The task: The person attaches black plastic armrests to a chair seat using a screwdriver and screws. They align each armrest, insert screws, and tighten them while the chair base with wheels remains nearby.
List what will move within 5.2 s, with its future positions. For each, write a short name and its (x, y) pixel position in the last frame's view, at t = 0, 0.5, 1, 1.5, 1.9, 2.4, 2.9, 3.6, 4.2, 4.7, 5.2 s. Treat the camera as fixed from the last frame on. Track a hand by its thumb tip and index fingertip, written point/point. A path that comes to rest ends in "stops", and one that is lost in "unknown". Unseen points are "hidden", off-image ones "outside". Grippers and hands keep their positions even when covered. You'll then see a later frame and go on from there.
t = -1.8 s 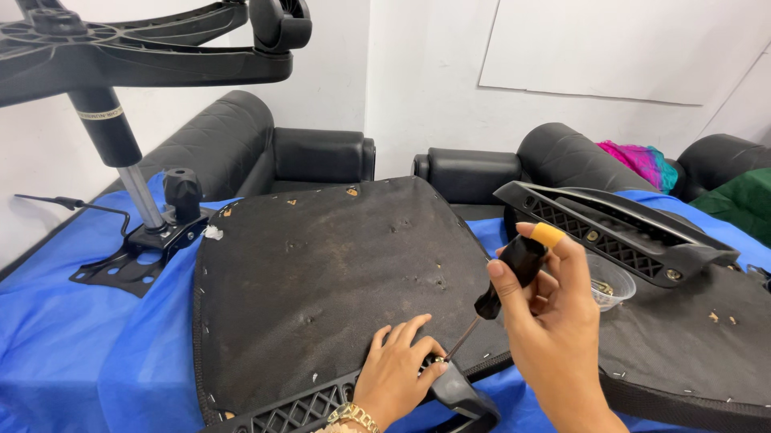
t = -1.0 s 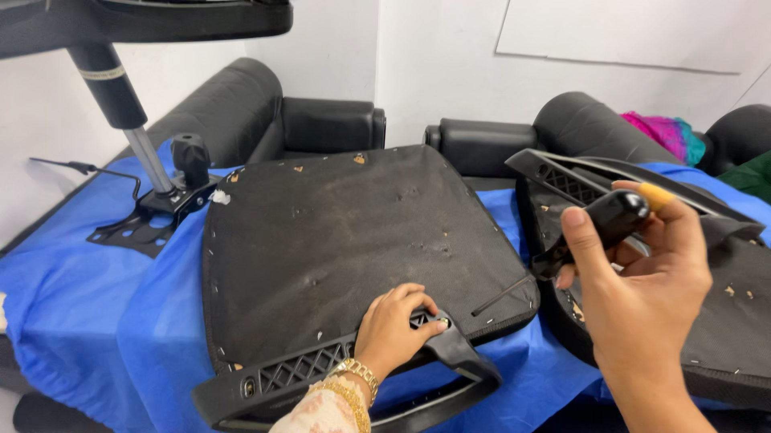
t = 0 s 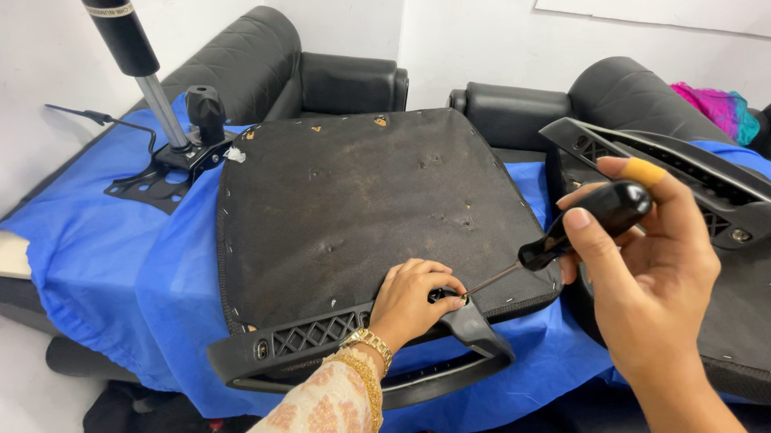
black-handled screwdriver: (548, 249) (530, 246) (503, 253) (520, 224) (519, 221) (539, 226) (510, 232) (499, 225) (491, 232) (465, 224) (489, 228)
right hand: (576, 212)/(605, 167) (551, 210)/(556, 178) (504, 237)/(513, 196) (538, 176)/(546, 147) (522, 172)/(539, 152) (537, 169)/(559, 161) (493, 200)/(537, 172) (498, 175)/(504, 143) (488, 190)/(491, 153) (438, 239)/(459, 180) (463, 197)/(501, 151)

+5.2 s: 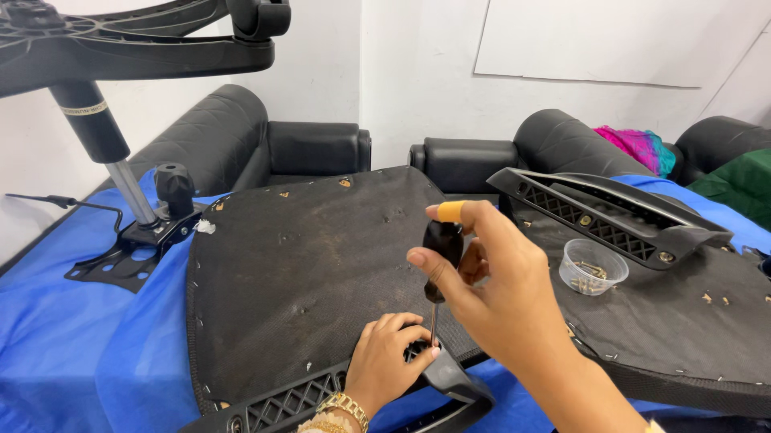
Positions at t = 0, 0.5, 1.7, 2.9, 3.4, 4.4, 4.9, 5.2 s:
black-handled screwdriver: (437, 285) (420, 276) (509, 246) (451, 324) (554, 333) (562, 328) (583, 296) (586, 296)
brass screw: (434, 344) (438, 347) (422, 317) hidden hidden hidden hidden hidden
left hand: (437, 353)/(429, 348) (437, 356)/(433, 343) (410, 299)/(411, 320) (432, 320)/(419, 342) (415, 314)/(400, 329) (412, 305)/(402, 326) stops
right hand: (411, 258)/(440, 215) (397, 245)/(423, 203) (470, 237)/(483, 219) (448, 338)/(449, 316) (531, 283)/(538, 282) (516, 292)/(515, 256) (556, 297)/(524, 267) (494, 306)/(476, 280)

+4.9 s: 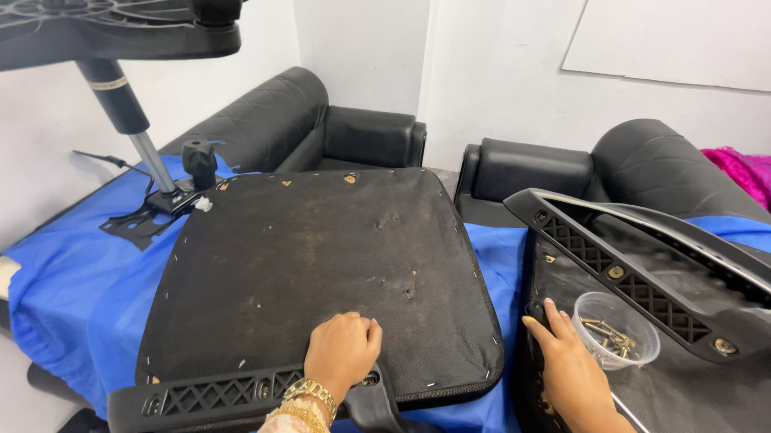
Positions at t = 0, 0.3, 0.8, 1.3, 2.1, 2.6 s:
black plastic armrest: (265, 397) (265, 397) (265, 397) (265, 397) (270, 393) (300, 263)
left hand: (375, 322)/(363, 345) (376, 322)/(363, 345) (371, 302)/(368, 325) outside/(317, 354) (283, 420)/(301, 376) (292, 277)/(305, 255)
right hand: (557, 362)/(526, 316) (471, 352)/(460, 317) outside/(372, 355) (377, 410)/(361, 337) (388, 401)/(372, 355) (383, 329)/(381, 281)

